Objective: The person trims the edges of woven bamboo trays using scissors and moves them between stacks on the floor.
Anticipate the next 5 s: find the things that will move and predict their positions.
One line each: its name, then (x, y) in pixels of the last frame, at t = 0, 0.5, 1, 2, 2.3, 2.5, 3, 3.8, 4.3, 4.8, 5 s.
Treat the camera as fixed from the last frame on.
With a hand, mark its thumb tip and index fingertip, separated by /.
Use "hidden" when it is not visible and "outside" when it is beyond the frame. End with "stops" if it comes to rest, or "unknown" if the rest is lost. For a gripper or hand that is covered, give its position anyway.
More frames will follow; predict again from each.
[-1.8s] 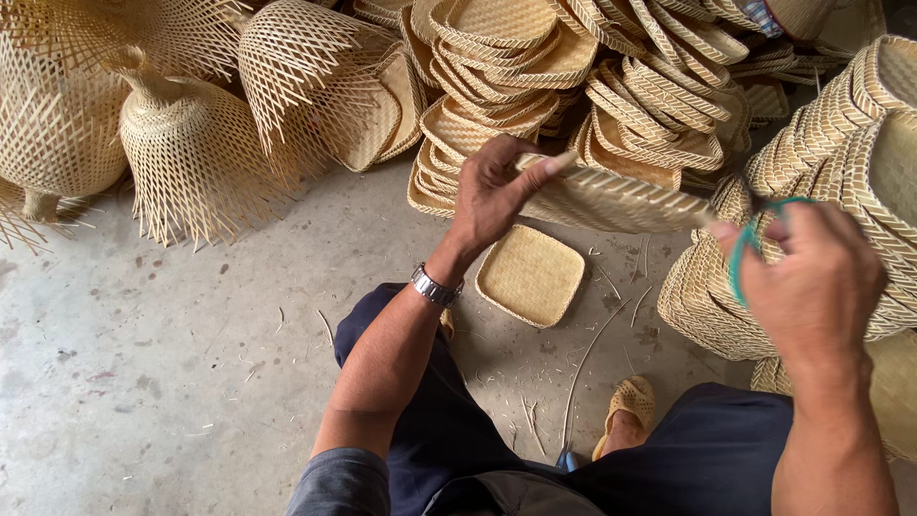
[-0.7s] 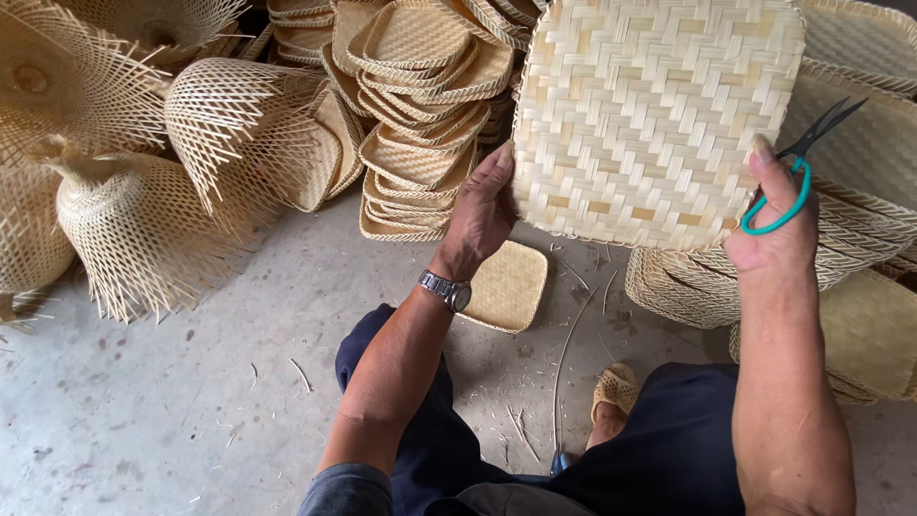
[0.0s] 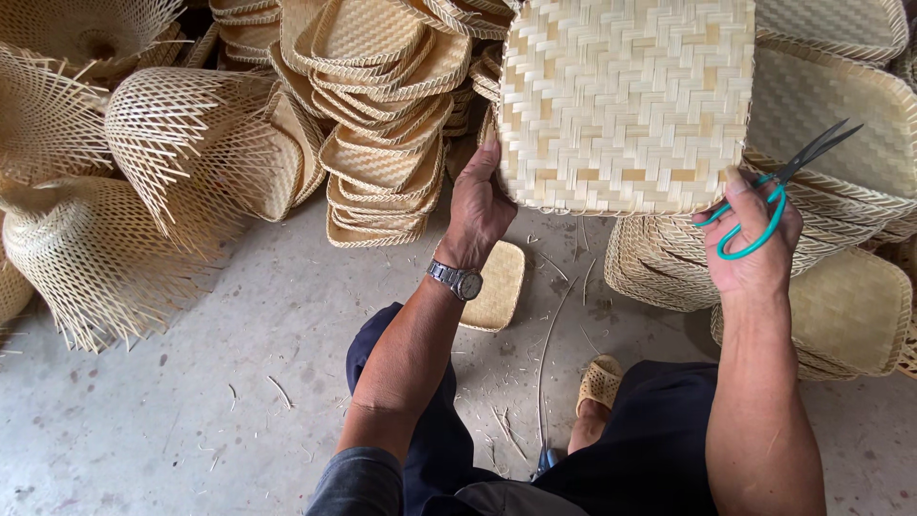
square woven bamboo tray: (626, 97) (580, 82) (561, 67) (774, 97) outside outside (888, 340) (844, 308) (817, 302) stops
teal-handled scissors: (779, 179) (735, 185) (720, 182) (874, 239) outside outside outside (910, 389) (784, 343) (771, 325) (785, 360)
left hand: (489, 141)/(507, 123) (503, 148)/(514, 126) (528, 190)/(547, 158) (559, 231)/(568, 184) (541, 227)/(557, 170) (545, 234)/(567, 181) (506, 274)/(519, 241) (438, 328)/(438, 306) (466, 347)/(458, 326) (467, 346)/(458, 328) (470, 337)/(461, 313)
right hand: (734, 184)/(737, 176) (696, 176)/(702, 183) (690, 177)/(681, 181) (869, 201)/(856, 219) outside outside (911, 416)/(915, 434) (892, 362)/(887, 376) (772, 338)/(787, 335) (748, 314)/(760, 312) (772, 341)/(786, 338)

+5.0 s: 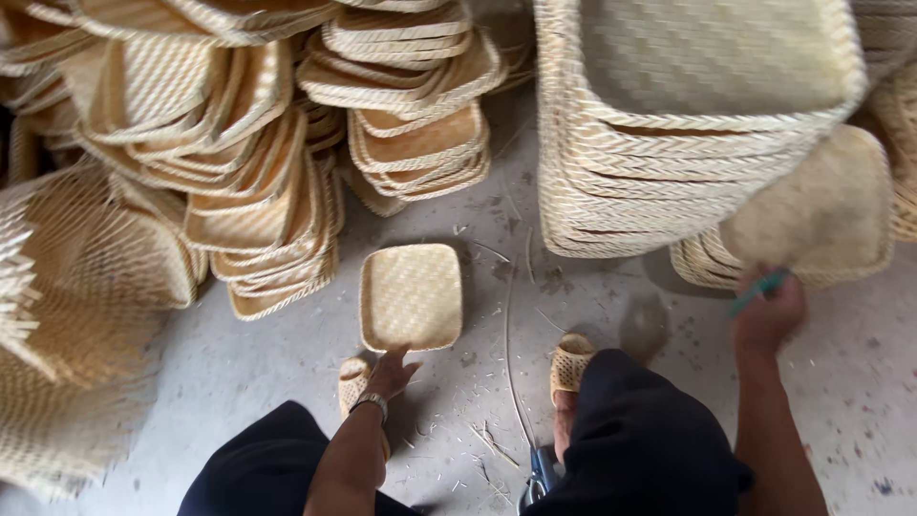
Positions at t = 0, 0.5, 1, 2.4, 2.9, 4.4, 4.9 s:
square woven bamboo tray: (411, 297) (401, 309) (407, 296) (367, 276) (257, 198) (260, 254) (339, 167)
teal-handled scissors: (764, 285) (736, 289) (691, 295) (494, 183) (557, 118) (458, 231) (515, 171)
left hand: (426, 361)/(412, 335) (416, 365)/(415, 353) (441, 332)/(441, 320) (227, 269)/(98, 209) (119, 246)/(119, 214) (328, 255)/(208, 213) (58, 268)/outside
right hand: (744, 266)/(758, 259) (729, 358)/(741, 355) (632, 316)/(645, 280) (463, 210)/(492, 226) (508, 128)/(512, 128) (423, 244)/(441, 229) (511, 169)/(519, 173)

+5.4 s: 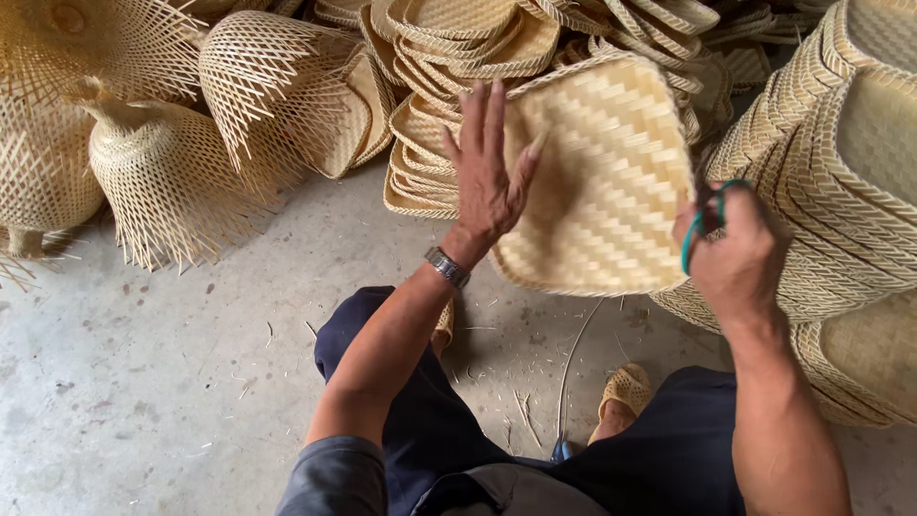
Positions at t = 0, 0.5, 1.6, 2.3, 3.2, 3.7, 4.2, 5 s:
square woven bamboo tray: (590, 175) (600, 167) (587, 168) (628, 156) (586, 135) (591, 137) (562, 103) (602, 150)
teal-handled scissors: (705, 209) (725, 200) (727, 205) (799, 202) (662, 203) (657, 195) (796, 192) (766, 189)
left hand: (536, 147)/(495, 90) (599, 216)/(607, 160) (600, 210)/(620, 166) (500, 122)/(467, 70) (454, 109)/(473, 98) (463, 107)/(473, 94) (415, 104)/(436, 93) (581, 212)/(568, 145)
right hand: (692, 201)/(705, 205) (704, 203)/(726, 212) (700, 207)/(716, 201) (756, 198)/(772, 202) (668, 221)/(696, 220) (660, 209)/(683, 215) (763, 174)/(761, 185) (725, 188)/(723, 195)

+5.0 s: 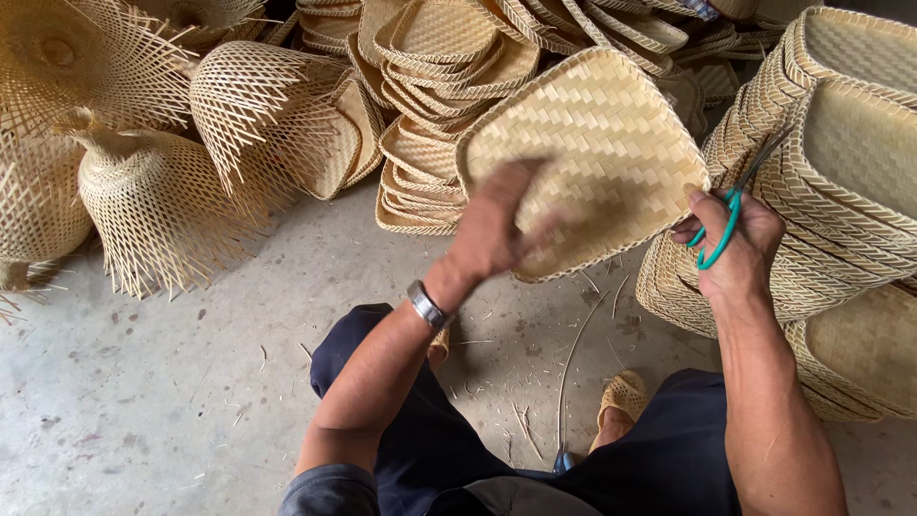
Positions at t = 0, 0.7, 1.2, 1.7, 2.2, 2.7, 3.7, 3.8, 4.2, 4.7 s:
square woven bamboo tray: (582, 162) (612, 140) (620, 131) (613, 135) (611, 168) (615, 202) (587, 186) (581, 182) (591, 160) (594, 147)
teal-handled scissors: (735, 195) (763, 193) (761, 182) (712, 208) (820, 191) (742, 191) (719, 193) (725, 193) (718, 204) (718, 204)
left hand: (565, 221)/(550, 158) (475, 150)/(489, 137) (475, 146)/(489, 133) (475, 149)/(481, 130) (470, 147)/(483, 134) (566, 208)/(540, 139) (609, 238)/(589, 158) (616, 243)/(599, 172) (618, 244)/(611, 187) (612, 245)/(614, 191)
right hand: (698, 195)/(697, 201) (730, 188)/(725, 194) (707, 202)/(715, 195) (661, 227)/(695, 240) (774, 185)/(781, 178) (689, 190)/(696, 197) (667, 193)/(673, 184) (671, 192)/(673, 186) (665, 197)/(669, 194) (662, 198)/(670, 194)

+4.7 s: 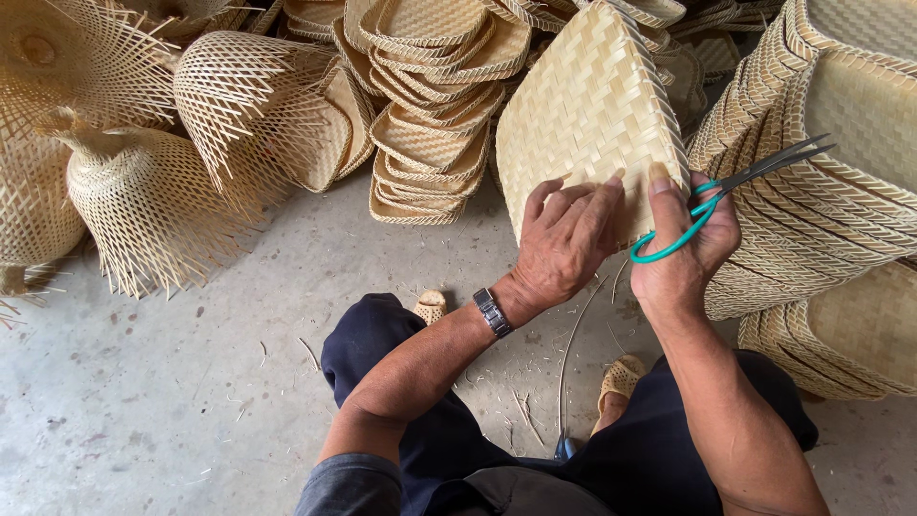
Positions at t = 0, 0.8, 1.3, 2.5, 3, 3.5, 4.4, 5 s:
square woven bamboo tray: (592, 132) (597, 153) (589, 180) (594, 233) (585, 224) (590, 135) (564, 132) (566, 134)
teal-handled scissors: (719, 188) (707, 182) (774, 159) (760, 156) (781, 153) (791, 161) (750, 206) (720, 201)
left hand: (611, 233)/(613, 177) (606, 223)/(609, 179) (465, 124)/(429, 81) (561, 208)/(547, 127) (509, 155)/(516, 148) (444, 120)/(459, 121) (431, 118)/(441, 111) (431, 117)/(441, 111)
right hand: (662, 184)/(670, 179) (654, 177)/(669, 173) (729, 176)/(717, 168) (713, 194)/(705, 182) (733, 165)/(736, 163) (755, 184)/(731, 158) (709, 218)/(736, 213) (688, 221)/(730, 230)

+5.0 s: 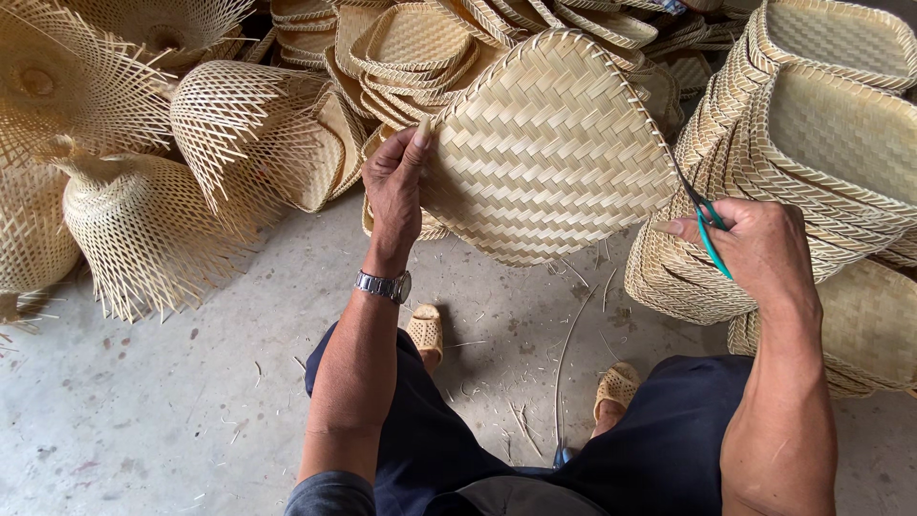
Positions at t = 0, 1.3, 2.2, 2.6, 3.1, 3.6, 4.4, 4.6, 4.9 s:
square woven bamboo tray: (549, 148) (560, 124) (543, 102) (549, 105) (616, 134) (613, 168) (603, 170) (592, 164) (581, 188)
teal-handled scissors: (698, 205) (645, 208) (693, 180) (716, 178) (767, 176) (771, 186) (773, 177) (754, 188) (619, 198)
left hand: (421, 136)/(431, 131) (420, 140)/(433, 122) (393, 141)/(406, 130) (473, 163)/(470, 137) (588, 290)/(598, 221) (500, 166)/(464, 119) (480, 162)/(470, 132) (492, 165)/(496, 152) (518, 183)/(519, 163)
right hand: (669, 225)/(709, 233) (616, 228)/(658, 247) (653, 192)/(659, 185) (686, 175)/(674, 184) (727, 179)/(728, 169) (729, 183)/(730, 175) (728, 191)/(723, 180) (706, 177)/(746, 195) (604, 207)/(644, 205)

